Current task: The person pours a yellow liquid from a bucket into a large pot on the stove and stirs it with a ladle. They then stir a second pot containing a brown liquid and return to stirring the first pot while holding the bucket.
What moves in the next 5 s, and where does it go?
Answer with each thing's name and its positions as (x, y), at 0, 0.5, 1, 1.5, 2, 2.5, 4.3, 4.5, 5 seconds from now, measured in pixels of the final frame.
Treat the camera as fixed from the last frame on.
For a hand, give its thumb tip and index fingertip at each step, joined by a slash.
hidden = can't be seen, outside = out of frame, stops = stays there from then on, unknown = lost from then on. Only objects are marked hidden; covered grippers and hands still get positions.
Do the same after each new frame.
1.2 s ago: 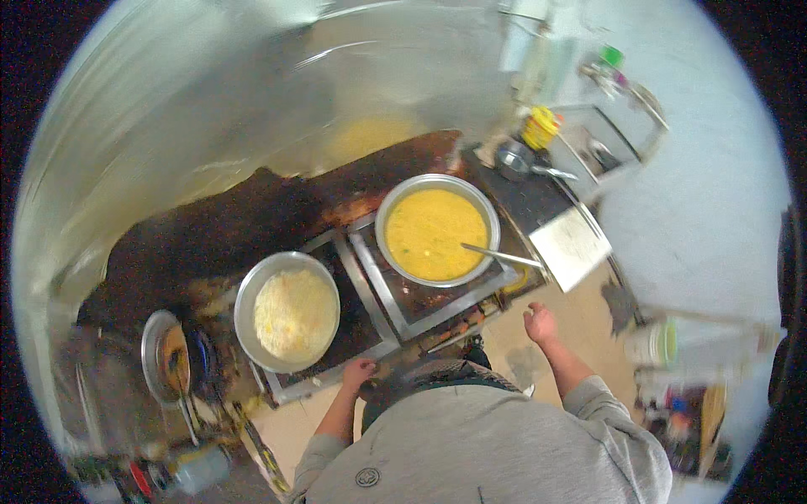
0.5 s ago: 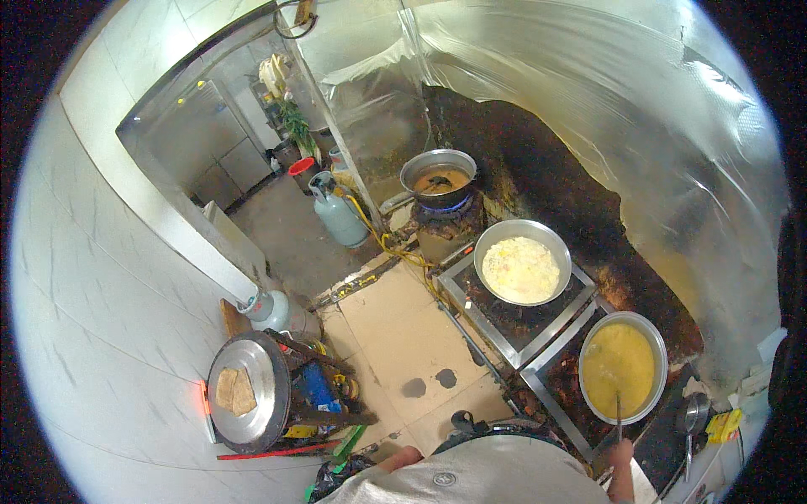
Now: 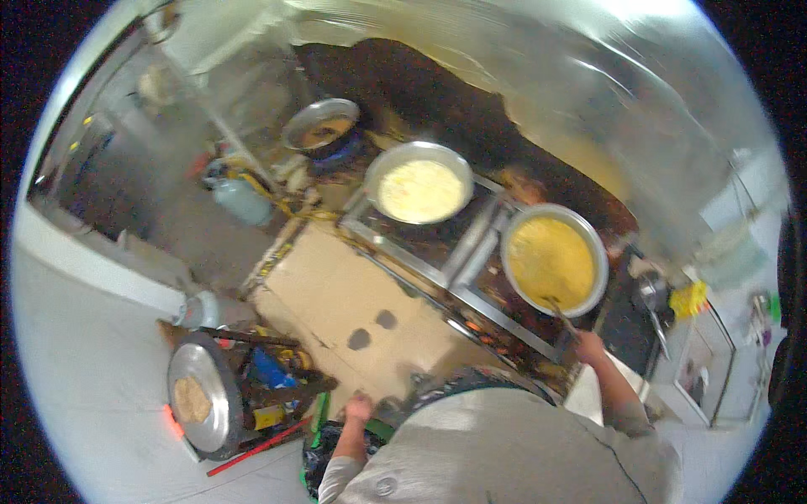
long-handled metal ladle: (564, 320) (556, 266) (585, 291) (551, 301) (566, 270) (571, 315) (556, 269) (572, 278) (544, 311)
left hand: (367, 402)/(368, 401) (402, 462)/(401, 462) (400, 432)/(399, 432) (401, 445)/(398, 447) (418, 469)/(414, 471) (415, 424)/(408, 425) (403, 458)/(402, 455) (397, 467)/(397, 465) (406, 433)/(405, 430)
right hand: (575, 347)/(575, 338) (569, 285)/(568, 286) (591, 316)/(589, 315) (565, 327)/(562, 324) (573, 292)/(571, 289) (585, 347)/(584, 345) (564, 293)/(563, 285) (574, 306)/(574, 296) (546, 324)/(543, 320)

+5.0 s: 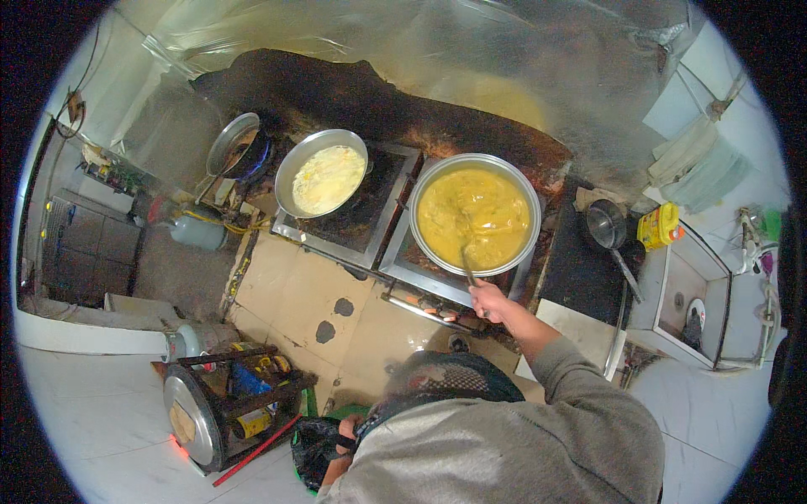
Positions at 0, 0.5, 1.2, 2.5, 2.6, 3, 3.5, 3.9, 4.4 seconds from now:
long-handled metal ladle: (470, 273) (513, 253) (534, 264) (516, 256) (512, 265) (490, 281) (483, 226) (513, 235) (503, 268)
left hand: (362, 419)/(362, 416) (377, 414)/(375, 411) (383, 406)/(381, 406) (374, 422)/(371, 424) (371, 417)/(368, 418) (350, 401)/(347, 402) (372, 434)/(369, 432) (367, 422)/(364, 420) (320, 396)/(320, 393)
right hand: (473, 288)/(472, 283) (526, 287)/(523, 276) (564, 301)/(558, 279) (525, 281)/(526, 280) (527, 291)/(526, 290) (512, 311)/(510, 298) (492, 252)/(493, 245) (513, 264)/(511, 253) (500, 289)/(505, 285)

